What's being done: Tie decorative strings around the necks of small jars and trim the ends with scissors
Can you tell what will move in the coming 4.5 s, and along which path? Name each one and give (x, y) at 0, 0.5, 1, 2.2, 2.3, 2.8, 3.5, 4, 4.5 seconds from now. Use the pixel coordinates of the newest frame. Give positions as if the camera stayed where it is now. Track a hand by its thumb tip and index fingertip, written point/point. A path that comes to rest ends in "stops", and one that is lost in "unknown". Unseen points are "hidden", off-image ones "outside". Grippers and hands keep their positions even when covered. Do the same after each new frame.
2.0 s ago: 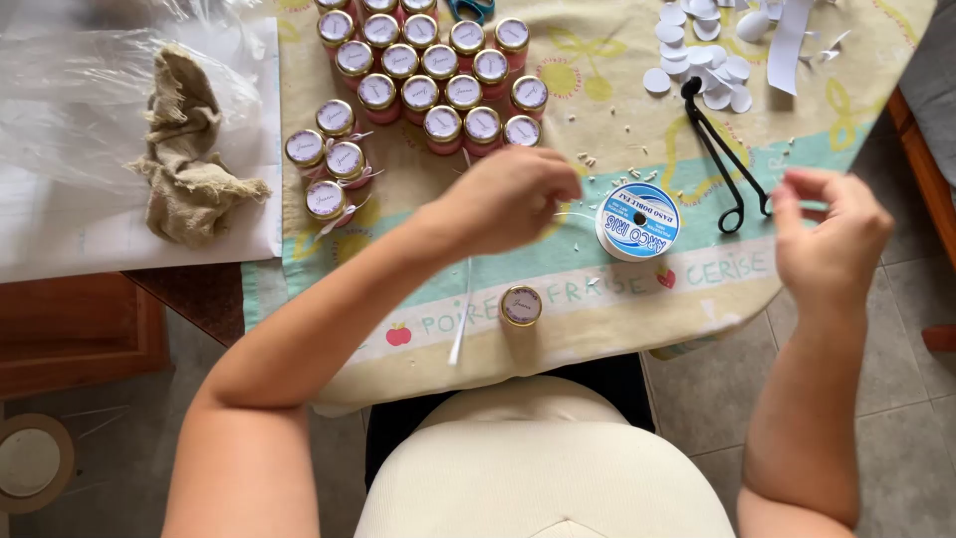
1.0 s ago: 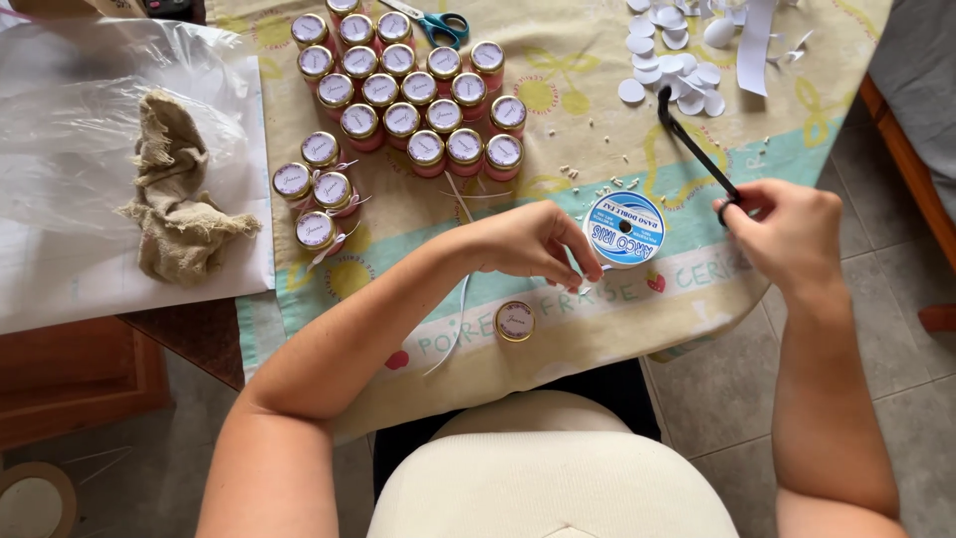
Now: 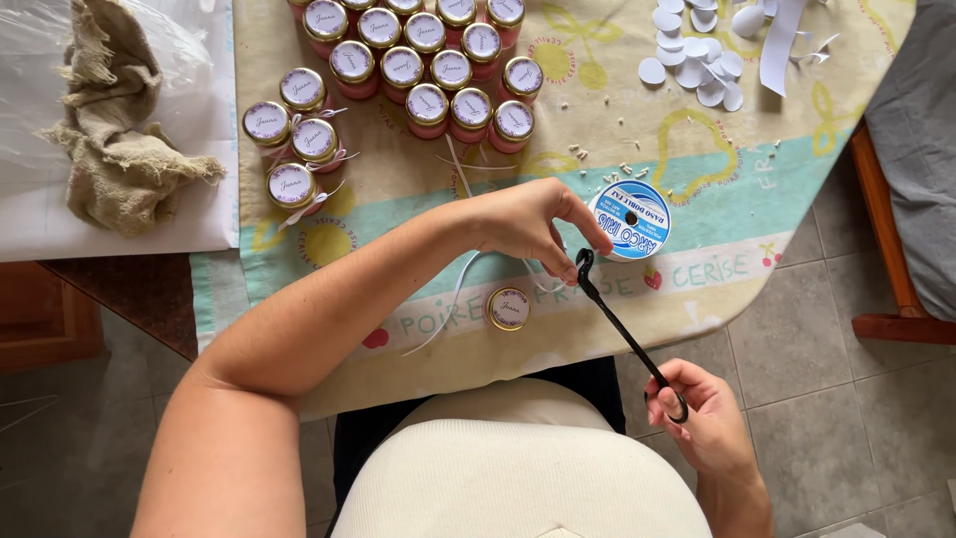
black wick-trimmer scissors: (627, 338) (705, 162) (697, 165) stops
small pink jar with gold lid: (508, 309) (508, 309) (508, 309) (508, 309) (508, 309) (501, 287) (502, 296) stops
piece of thin white ribbon: (465, 271) (451, 346) (555, 191) (534, 322) (487, 337) (506, 328) stops
left hand: (573, 282)/(608, 257) (596, 216)/(629, 139) (530, 123)/(504, 46) (471, 344)/(478, 351) (485, 343)/(494, 346) (485, 322)/(483, 328) (497, 345)/(504, 348) (501, 343)/(507, 346) (509, 362)/(509, 348)
right hand: (662, 391)/(651, 393) (704, 216)/(729, 208) (545, 243)/(571, 194) (549, 341)/(551, 343) (530, 342)/(533, 348) (513, 317)/(516, 317) (507, 359)/(511, 350) (516, 359)/(515, 359) (514, 349)/(503, 351)

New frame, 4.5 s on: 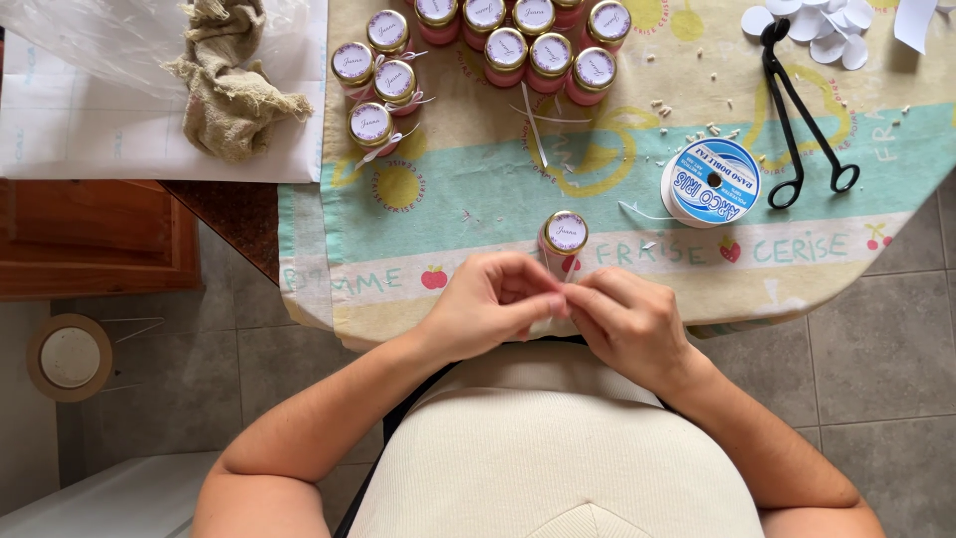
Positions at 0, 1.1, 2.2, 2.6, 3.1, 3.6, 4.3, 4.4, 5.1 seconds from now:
small pink jar with gold lid: (563, 236) (563, 236) (566, 228) (566, 219) (561, 227) (569, 230) (579, 206) (582, 214) (574, 200)
piece of thin white ribbon: (563, 278) (568, 274) (565, 251) (566, 239) (563, 216) (578, 251) (594, 228) (593, 224) (586, 200)
left hand: (564, 307)/(566, 293) (557, 282)/(566, 277) (532, 239)/(532, 251) (542, 225)/(531, 234) (535, 210)/(526, 222) (573, 204)/(570, 216) (581, 255)/(585, 241) (580, 245)/(587, 220) (575, 210)/(581, 194)
right hand: (571, 294)/(558, 295) (573, 285)/(570, 292) (608, 238)/(607, 246) (602, 229)/(601, 237) (598, 216)/(601, 226) (579, 255)/(581, 267) (601, 228)/(607, 232) (611, 212)/(615, 219) (585, 202)/(588, 208)

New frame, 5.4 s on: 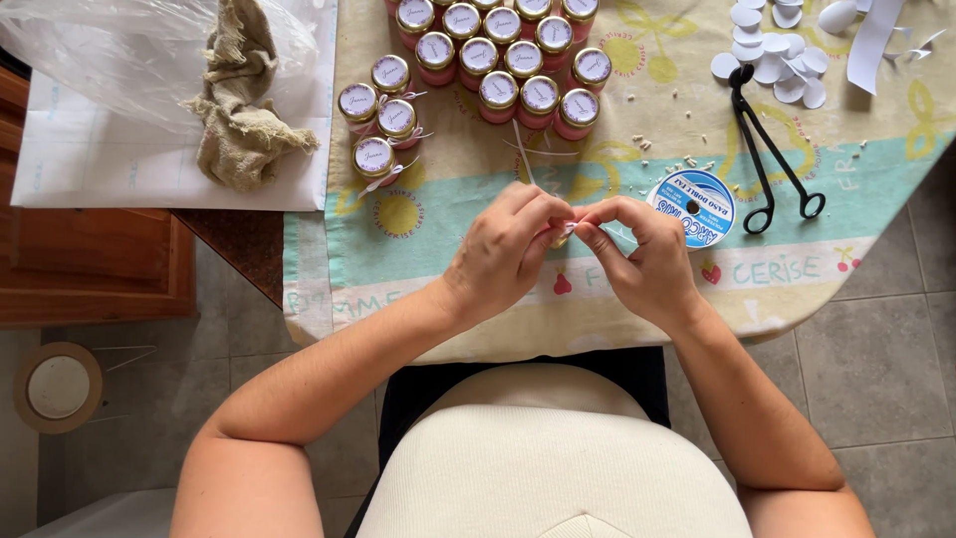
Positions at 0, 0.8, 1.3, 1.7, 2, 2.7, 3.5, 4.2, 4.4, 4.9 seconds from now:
piece of thin white ribbon: (571, 226) (552, 219) (556, 223) (568, 221) (566, 222) (554, 237) (575, 254) (581, 222) (572, 217) (563, 219)
left hand: (558, 221)/(568, 221) (542, 217)/(543, 218) (557, 237)/(553, 226) (553, 220)/(549, 228) (550, 220)/(545, 227) (527, 211)/(528, 226) (567, 276)/(562, 285) (556, 247)/(573, 180) (570, 238)/(571, 205) (544, 225)/(553, 208)
right hand: (581, 225)/(581, 230) (561, 220)/(554, 211) (569, 216)/(563, 218) (580, 219)/(579, 221) (585, 229)/(583, 229) (589, 263)/(583, 271) (570, 263)/(575, 265) (576, 218)/(570, 217) (577, 224)/(574, 224) (586, 213)/(589, 218)

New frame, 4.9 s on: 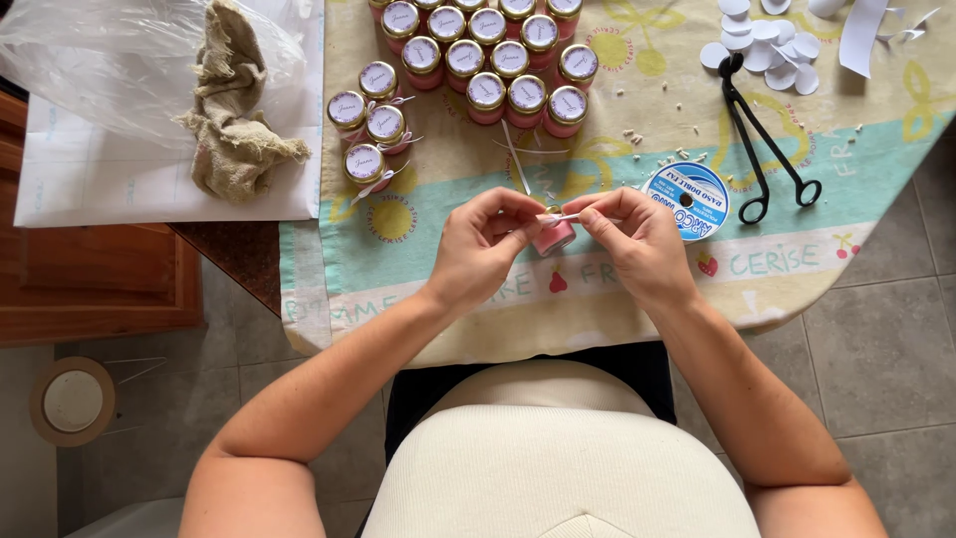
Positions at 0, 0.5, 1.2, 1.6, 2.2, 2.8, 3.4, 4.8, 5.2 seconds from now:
small pink jar with gold lid: (551, 232) (535, 229) (534, 233) (535, 233) (529, 238) (533, 248) (537, 250) (549, 257) (548, 260)
piece of thin white ribbon: (556, 218) (538, 223) (535, 227) (549, 222) (533, 218) (522, 232) (536, 236) (543, 253) (543, 249)
left hand: (537, 225)/(545, 207) (500, 225)/(497, 213) (480, 218)/(493, 200) (537, 228)/(541, 224) (526, 222)/(532, 211) (514, 244)/(516, 234) (532, 239)/(542, 240) (537, 245)/(549, 242) (534, 238)/(547, 249)
right hand: (579, 211)/(583, 216) (576, 219)/(577, 223) (577, 227)/(574, 225) (568, 215)/(565, 219) (535, 228)/(534, 211) (537, 236)/(535, 228) (541, 237)/(541, 232) (542, 247)/(539, 244) (547, 247)/(542, 248)

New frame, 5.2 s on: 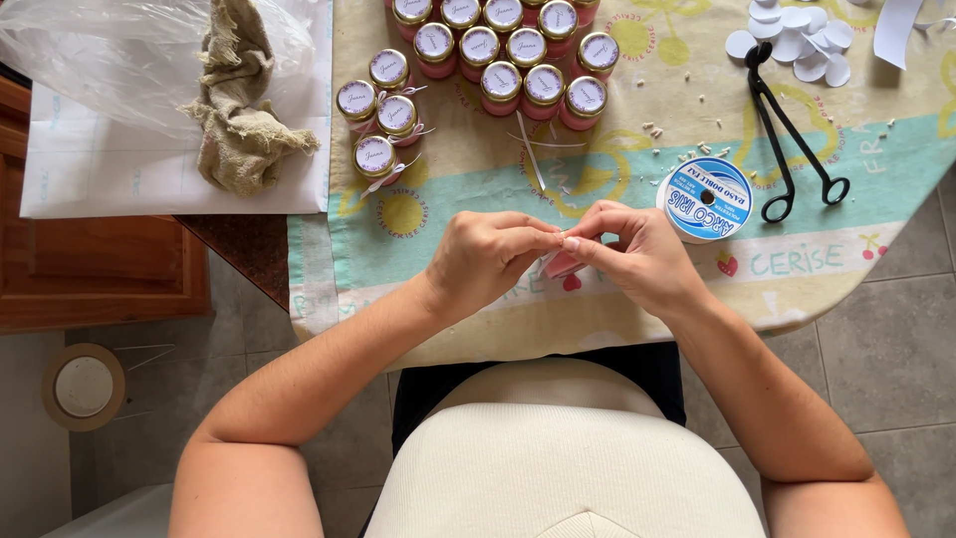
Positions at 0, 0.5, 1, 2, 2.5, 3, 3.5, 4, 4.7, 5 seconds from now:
left hand: (548, 236)/(562, 248) (545, 237)/(558, 247) (549, 237)/(554, 250) (545, 245)/(542, 246) (550, 272)/(542, 266) (557, 252)/(551, 253) (549, 251)/(545, 259) (552, 251)/(553, 251) (537, 248)/(539, 257) (567, 269)/(546, 245)
right hand: (561, 245)/(556, 246) (568, 239)/(565, 230) (564, 240)/(569, 244) (587, 244)/(590, 247) (575, 268)/(559, 249) (573, 266)/(560, 249) (571, 265)/(560, 246) (574, 263)/(560, 246) (572, 263)/(559, 246) (569, 264)/(571, 221)

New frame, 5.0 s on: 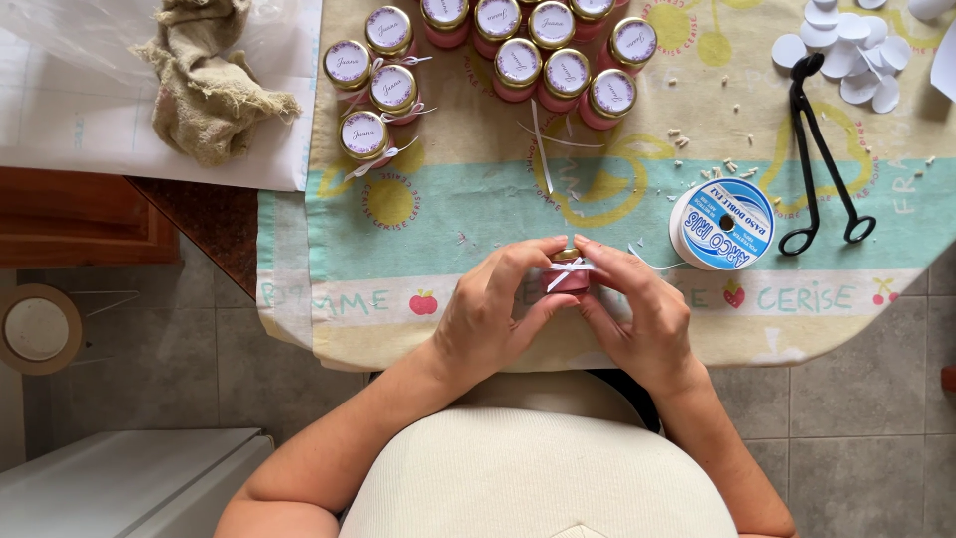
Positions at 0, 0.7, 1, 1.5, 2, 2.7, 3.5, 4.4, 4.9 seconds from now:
small pink jar with gold lid: (566, 273) (568, 276) (566, 275) (564, 277) (565, 281) (568, 286) (568, 285) (584, 245) (567, 227)
left hand: (570, 296)/(551, 269) (568, 294)/(571, 274) (566, 294)/(571, 274) (571, 309)/(562, 243) (544, 275)/(562, 269) (551, 294)/(563, 279) (551, 286)/(560, 269) (580, 283)/(570, 210) (564, 263)/(548, 255)
right hand: (572, 288)/(582, 246) (589, 276)/(582, 270) (589, 288)/(586, 286) (595, 257)/(586, 254) (595, 267)/(589, 258) (598, 275)/(581, 275) (588, 276)/(598, 283) (581, 271)/(604, 230) (580, 263)/(600, 243)

